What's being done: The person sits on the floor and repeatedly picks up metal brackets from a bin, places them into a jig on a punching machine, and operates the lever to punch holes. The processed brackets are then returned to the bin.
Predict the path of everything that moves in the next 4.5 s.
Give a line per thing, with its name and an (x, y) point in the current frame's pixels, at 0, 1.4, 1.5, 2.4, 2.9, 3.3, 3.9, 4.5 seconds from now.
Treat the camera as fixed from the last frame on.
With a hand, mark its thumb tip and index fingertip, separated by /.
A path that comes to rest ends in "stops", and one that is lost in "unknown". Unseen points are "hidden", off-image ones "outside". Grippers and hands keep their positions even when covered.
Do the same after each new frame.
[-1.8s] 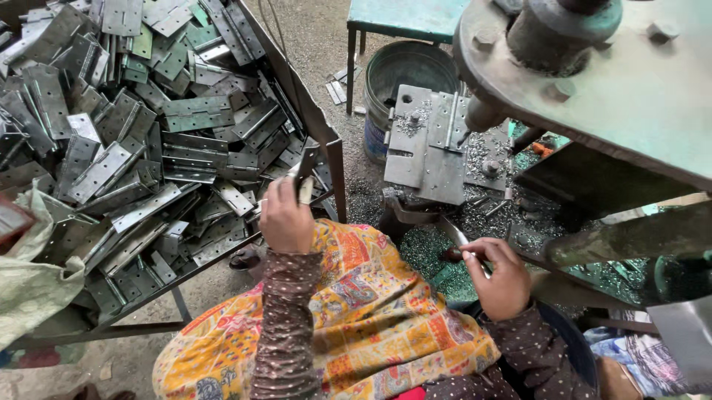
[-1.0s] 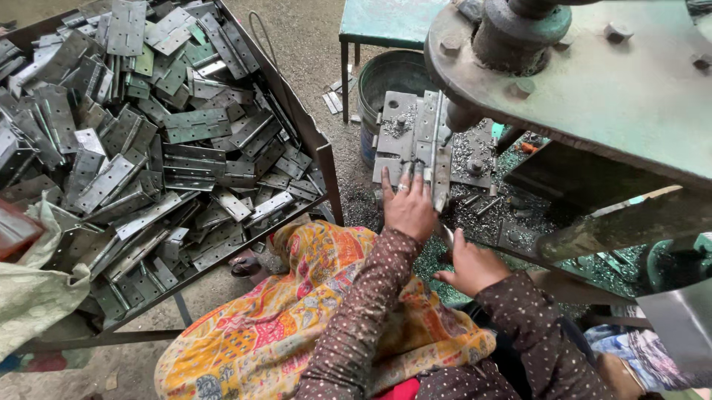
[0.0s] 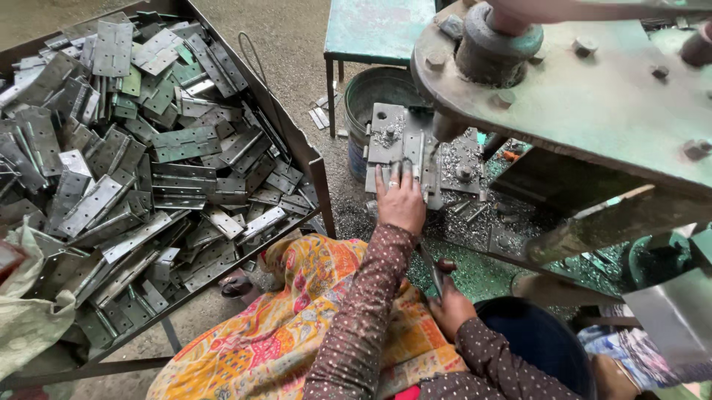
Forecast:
flat metal machine lever: (433, 270) (436, 264) (431, 273) (447, 259) (444, 252) (441, 252) (443, 253) (442, 260)
steel hinge bracket: (422, 158) (421, 136) (422, 136) (434, 181) (403, 169) (424, 173) (424, 160) (424, 145)
left hand: (414, 191)/(413, 185) (415, 169)/(413, 167) (414, 168)/(413, 164) (437, 198)/(434, 197) (394, 187)/(388, 166) (428, 208)/(415, 191) (419, 186)/(415, 176) (420, 179)/(418, 171)
right hand: (432, 301)/(444, 276) (432, 289)/(451, 273) (429, 295)/(445, 279) (457, 257)/(480, 232) (452, 260)/(466, 236) (452, 262)/(464, 240) (438, 282)/(456, 270) (435, 283)/(455, 270)

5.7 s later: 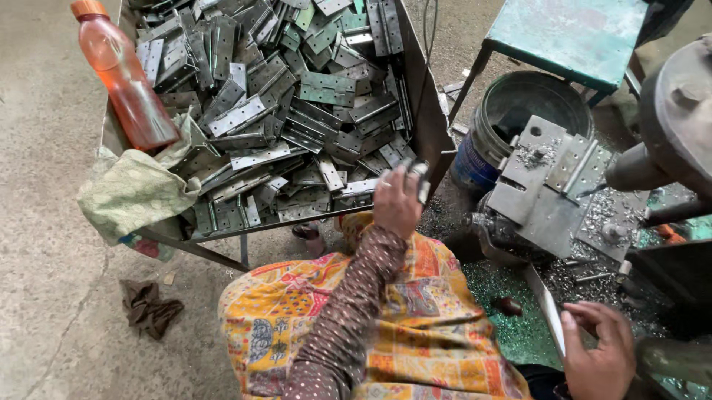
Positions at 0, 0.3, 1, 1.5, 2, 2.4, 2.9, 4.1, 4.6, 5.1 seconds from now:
flat metal machine lever: (547, 308) (544, 310) (541, 299) (543, 299) (541, 295) (539, 289) (550, 289) (544, 298) (537, 291) (537, 291)
steel hinge bracket: hidden hidden (378, 138) (381, 138) (388, 140) (394, 145) (550, 222) (555, 203) (564, 189) (570, 174)
left hand: (421, 188)/(414, 170) (372, 127)/(375, 100) (368, 150)/(365, 139) (365, 153)/(368, 139) (379, 157)/(373, 129) (401, 166)/(370, 145) (532, 253)/(534, 216) (542, 238)/(538, 210) (541, 212)/(542, 205) (548, 204)/(546, 199)
right hand: (564, 316)/(569, 309) (563, 319)/(568, 313) (556, 305)/(560, 298) (557, 308)/(563, 300) (553, 304)/(556, 296) (550, 306)/(554, 301) (550, 302)/(554, 298) (535, 309)/(559, 293) (513, 313)/(546, 312) (512, 313)/(546, 314)

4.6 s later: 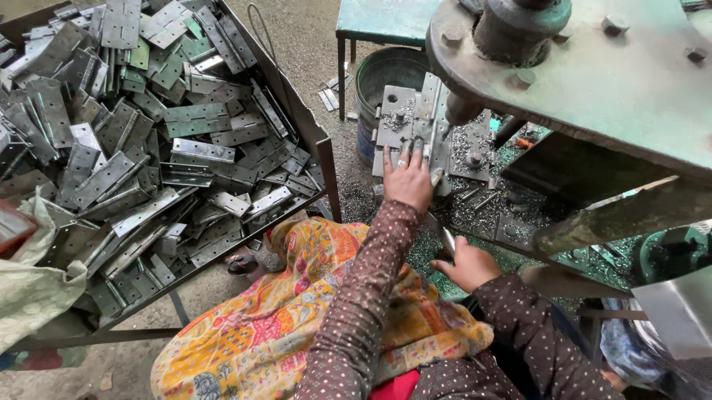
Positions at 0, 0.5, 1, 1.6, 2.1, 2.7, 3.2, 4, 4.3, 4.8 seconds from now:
flat metal machine lever: (447, 239) (446, 239) (440, 245) (441, 245) (448, 251) (443, 244) (446, 240) (437, 263) (438, 256) (439, 247)
steel hinge bracket: (432, 147) (434, 133) (429, 128) (428, 120) (431, 121) (430, 183) (413, 153) (431, 167) (429, 144) (432, 130)
left hand: (422, 172)/(422, 166) (426, 164)/(425, 160) (421, 168)/(420, 168) (419, 153)/(418, 151) (420, 157)/(420, 154) (422, 186)/(421, 180) (418, 174)/(405, 153) (425, 194)/(421, 182) (423, 171)/(421, 164) (426, 163)/(425, 160)
right hand: (436, 266)/(460, 253) (434, 266)/(460, 255) (432, 272)/(453, 257) (432, 272)/(453, 260) (438, 267)/(453, 254) (452, 248)/(460, 229) (452, 247)/(458, 232) (432, 283)/(451, 259) (434, 279)/(451, 257) (432, 271)/(453, 255)

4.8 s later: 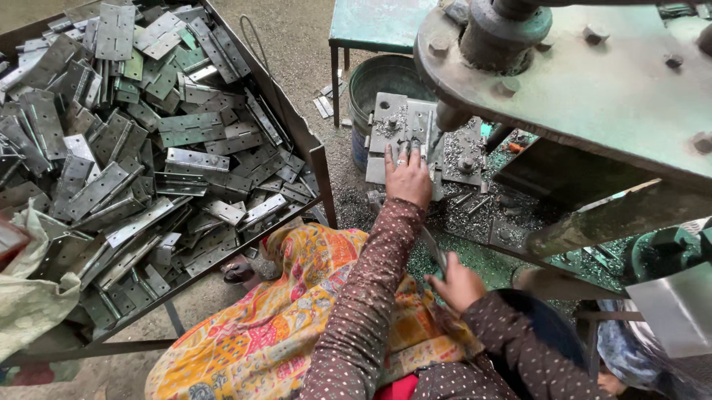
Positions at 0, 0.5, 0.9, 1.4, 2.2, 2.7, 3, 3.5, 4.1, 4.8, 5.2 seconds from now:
flat metal machine lever: (436, 252) (441, 248) (438, 257) (439, 248) (437, 240) (437, 239) (440, 236) (433, 265) (432, 258) (439, 238) (432, 255)
steel hinge bracket: (426, 137) (426, 125) (423, 122) (423, 122) (423, 122) (423, 122) (423, 122) (423, 122) (423, 122) hidden hidden
steel hinge bracket: hidden hidden hidden (256, 169) (272, 159) (387, 151) (421, 175) (425, 163) (423, 164) (425, 138) (424, 141)
left hand: (422, 169)/(420, 166) (417, 165)/(417, 163) (418, 187)/(414, 175) (275, 184)/(271, 171) (266, 160)/(253, 149) (386, 163)/(367, 143) (433, 202)/(415, 180) (421, 188)/(415, 171) (415, 192)/(411, 182) (418, 174)/(416, 166) (417, 175)/(416, 173)
right hand: (430, 277)/(450, 260) (432, 278)/(453, 264) (433, 285)/(452, 270) (454, 252)/(455, 246) (450, 245)/(451, 237) (444, 249)/(446, 241) (443, 248)/(445, 241) (431, 292)/(447, 264) (429, 281)/(448, 265) (430, 268)/(452, 254) (429, 282)/(448, 260)

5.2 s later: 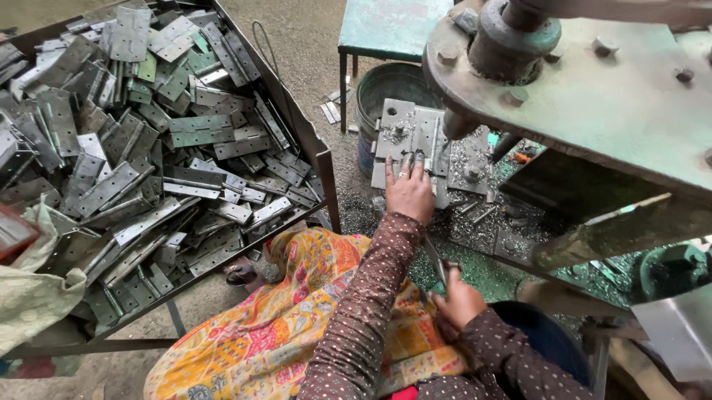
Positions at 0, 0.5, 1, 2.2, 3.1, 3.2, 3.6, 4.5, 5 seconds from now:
steel hinge bracket: (431, 148) (427, 129) (428, 128) (415, 174) (426, 178) (424, 160) (426, 162) (428, 133) (423, 131)
left hand: (423, 182)/(422, 180) (421, 164)/(420, 163) (418, 163)/(417, 163) (409, 184)/(406, 171) (418, 196)/(415, 189) (419, 183)/(416, 176) (420, 191)/(418, 189) (425, 166)/(423, 169) (346, 193)/(337, 181)
right hand: (433, 291)/(453, 269) (430, 291)/(451, 269) (427, 293)/(444, 272) (457, 260)/(466, 243) (431, 290)/(448, 267) (432, 279)/(452, 266) (429, 294)/(448, 277) (433, 291)/(451, 278) (460, 258)/(471, 243)

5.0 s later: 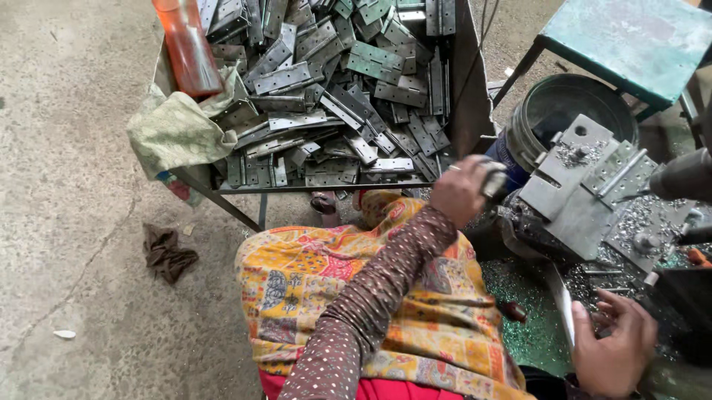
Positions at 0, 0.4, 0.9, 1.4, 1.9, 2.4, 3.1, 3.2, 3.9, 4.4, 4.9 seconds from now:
flat metal machine lever: (562, 304) (564, 307) (569, 284) (578, 292) (548, 298) (543, 288) (525, 299) (528, 295) (553, 297) (570, 297) (575, 291)
steel hinge bracket: hidden (350, 105) (448, 126) (584, 214) (592, 200) (598, 185) (612, 170) (615, 171) (609, 171) (614, 225) (575, 198)
left hand: (490, 181)/(488, 165) (359, 122)/(359, 107) (439, 140)/(443, 130) (544, 236)/(567, 219) (566, 224)/(562, 215) (573, 212)/(570, 205) (579, 205)/(579, 198) (579, 206)/(578, 202) (578, 211)/(569, 212) (603, 237)/(601, 229) (560, 212)/(560, 190)
right hand: (581, 311)/(604, 303) (579, 318)/(598, 307) (578, 300)/(594, 287) (580, 293)/(593, 286) (534, 313)/(569, 299) (518, 309)/(547, 308) (505, 317)/(535, 308) (505, 316)/(537, 307) (541, 303)/(568, 298) (583, 302)/(617, 296) (579, 302)/(602, 293)

